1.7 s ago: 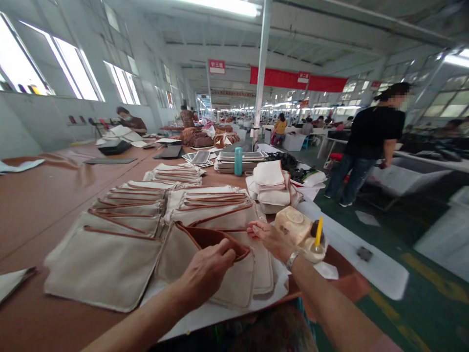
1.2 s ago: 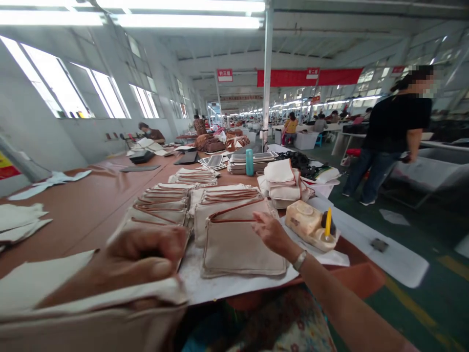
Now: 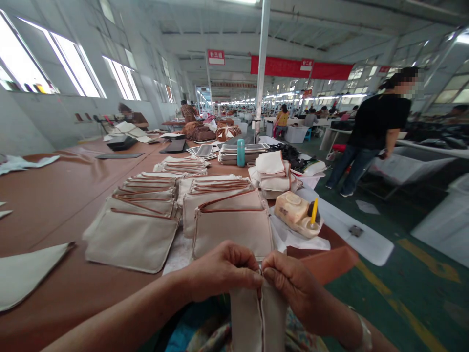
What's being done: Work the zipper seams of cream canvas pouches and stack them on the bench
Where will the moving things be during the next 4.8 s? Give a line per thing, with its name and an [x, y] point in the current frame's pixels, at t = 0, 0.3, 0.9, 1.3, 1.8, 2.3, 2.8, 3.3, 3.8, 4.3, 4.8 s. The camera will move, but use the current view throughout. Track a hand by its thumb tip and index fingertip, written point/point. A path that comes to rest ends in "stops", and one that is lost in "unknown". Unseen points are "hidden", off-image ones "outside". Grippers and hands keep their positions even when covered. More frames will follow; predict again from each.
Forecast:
cream canvas pouch with brown lining: [258, 315] [260, 306] [249, 308] [248, 305] [253, 318] [254, 321] [255, 324] [263, 325] [260, 323] [260, 322] [264, 319]
left hand: [266, 284]/[259, 287] [256, 280]/[260, 283] [257, 279]/[262, 284] [247, 286]/[264, 289] [260, 292]/[266, 298] unknown
right hand: [265, 269]/[267, 286] [271, 263]/[264, 272] [270, 279]/[263, 282] [278, 272]/[270, 271] [274, 290]/[262, 283] [288, 247]/[287, 255] [270, 288]/[267, 295] [269, 293]/[272, 297] [265, 278]/[272, 290] [259, 282]/[266, 294] [263, 287]/[265, 294]

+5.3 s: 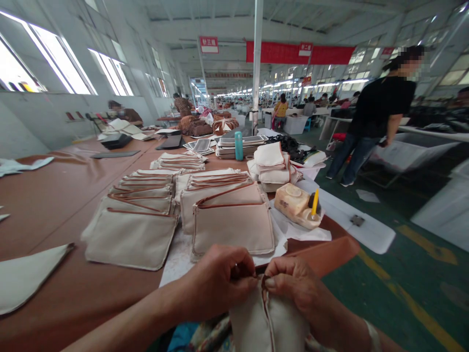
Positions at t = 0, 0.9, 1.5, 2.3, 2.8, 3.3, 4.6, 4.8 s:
cream canvas pouch with brown lining: [266, 319] [265, 322] [265, 324] [267, 322] [268, 329] [267, 345] [275, 325] [280, 328]
left hand: [251, 283]/[252, 282] [247, 263]/[251, 272] [250, 280]/[250, 292] [254, 274]/[256, 281] [264, 298]/[266, 306] [266, 320]/[269, 322] [275, 291]/[258, 301] [274, 301]/[265, 306]
right hand: [266, 286]/[268, 293] [266, 287]/[259, 291] [265, 288]/[255, 289] [268, 288]/[270, 297] [268, 290]/[271, 297] [280, 324]/[268, 319] [292, 292]/[295, 304] [286, 278]/[291, 309]

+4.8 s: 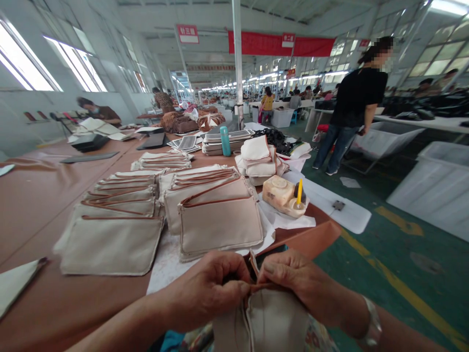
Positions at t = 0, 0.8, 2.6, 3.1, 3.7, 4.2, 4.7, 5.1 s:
cream canvas pouch with brown lining: [256, 319] [256, 319] [252, 323] [255, 328] [263, 328] outside [233, 312] [236, 318]
left hand: [252, 293]/[244, 299] [254, 287]/[246, 296] [243, 298]/[243, 303] [264, 294]/[239, 304] [255, 294]/[242, 306] [268, 328]/[233, 314] unknown
right hand: [263, 269]/[270, 298] [256, 282]/[274, 289] [258, 291]/[257, 298] [256, 290]/[269, 299] [267, 287]/[281, 300] [281, 313]/[266, 291] [271, 279]/[268, 279] [249, 276]/[252, 281]

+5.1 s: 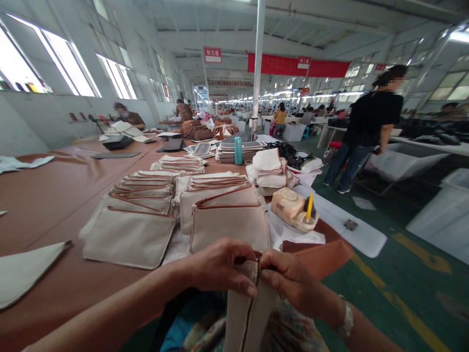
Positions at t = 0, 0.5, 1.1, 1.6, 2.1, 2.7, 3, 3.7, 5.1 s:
cream canvas pouch with brown lining: [248, 311] [254, 298] [257, 296] [256, 301] [259, 309] [256, 307] [255, 310] [263, 313] [262, 321]
left hand: [259, 301]/[255, 278] [264, 278]/[259, 281] [267, 287]/[265, 290] [268, 278]/[261, 284] [270, 296]/[255, 299] [263, 293]/[261, 297] [264, 294]/[257, 301] [258, 288]/[253, 289] [272, 291]/[258, 298]
right hand: [261, 274]/[263, 281] [272, 275]/[264, 272] [279, 257]/[278, 266] [275, 282]/[265, 281] [274, 282]/[271, 294] [274, 295]/[266, 281] [271, 289]/[267, 292] [260, 289]/[265, 289] [277, 310]/[265, 313]

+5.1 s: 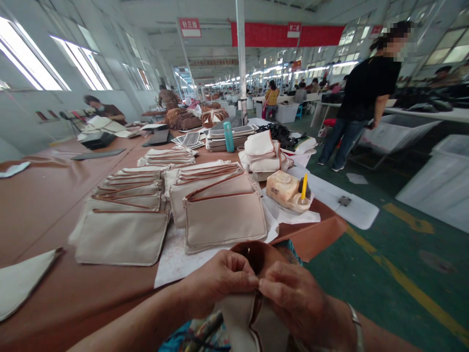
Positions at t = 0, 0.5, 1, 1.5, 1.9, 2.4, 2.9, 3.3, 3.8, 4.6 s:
cream canvas pouch with brown lining: [255, 313] [261, 312] [262, 313] [264, 305] [262, 307] [264, 307] [271, 309] [265, 313] [257, 310] [261, 314]
left hand: [263, 283]/[251, 289] [264, 287]/[250, 294] [267, 285]/[256, 293] [253, 289]/[253, 275] [257, 286]/[254, 292] [253, 265]/[254, 284] [254, 300]/[259, 300] [267, 299]/[253, 304] [254, 273]/[241, 291] [253, 281]/[246, 308]
right hand: [270, 300]/[258, 304] [269, 273]/[277, 298] [267, 274]/[274, 297] [270, 276]/[275, 292] [268, 276]/[274, 292] [274, 284]/[281, 300] [276, 293]/[285, 308] [271, 297]/[280, 313] [268, 272]/[274, 289] [269, 273]/[272, 297]

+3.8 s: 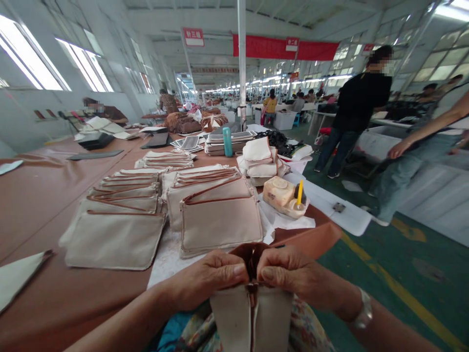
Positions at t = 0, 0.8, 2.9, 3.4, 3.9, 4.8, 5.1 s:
cream canvas pouch with brown lining: [251, 311] [254, 315] [252, 155] stops
cream canvas pouch with brown lining: [221, 224] [221, 224] [215, 226] hidden hidden [231, 291] [239, 285]
cream canvas pouch with brown trim: hidden hidden hidden [231, 205] [209, 214] [213, 207] [213, 207]
left hand: [249, 273]/[236, 292] [248, 280]/[240, 309] [241, 207]/[241, 210] unknown
right hand: [263, 273]/[268, 290] [263, 274]/[266, 298] [233, 184]/[232, 182] [222, 208]/[214, 200] [186, 219]/[184, 212] [234, 258]/[237, 268] [243, 250]/[246, 264]

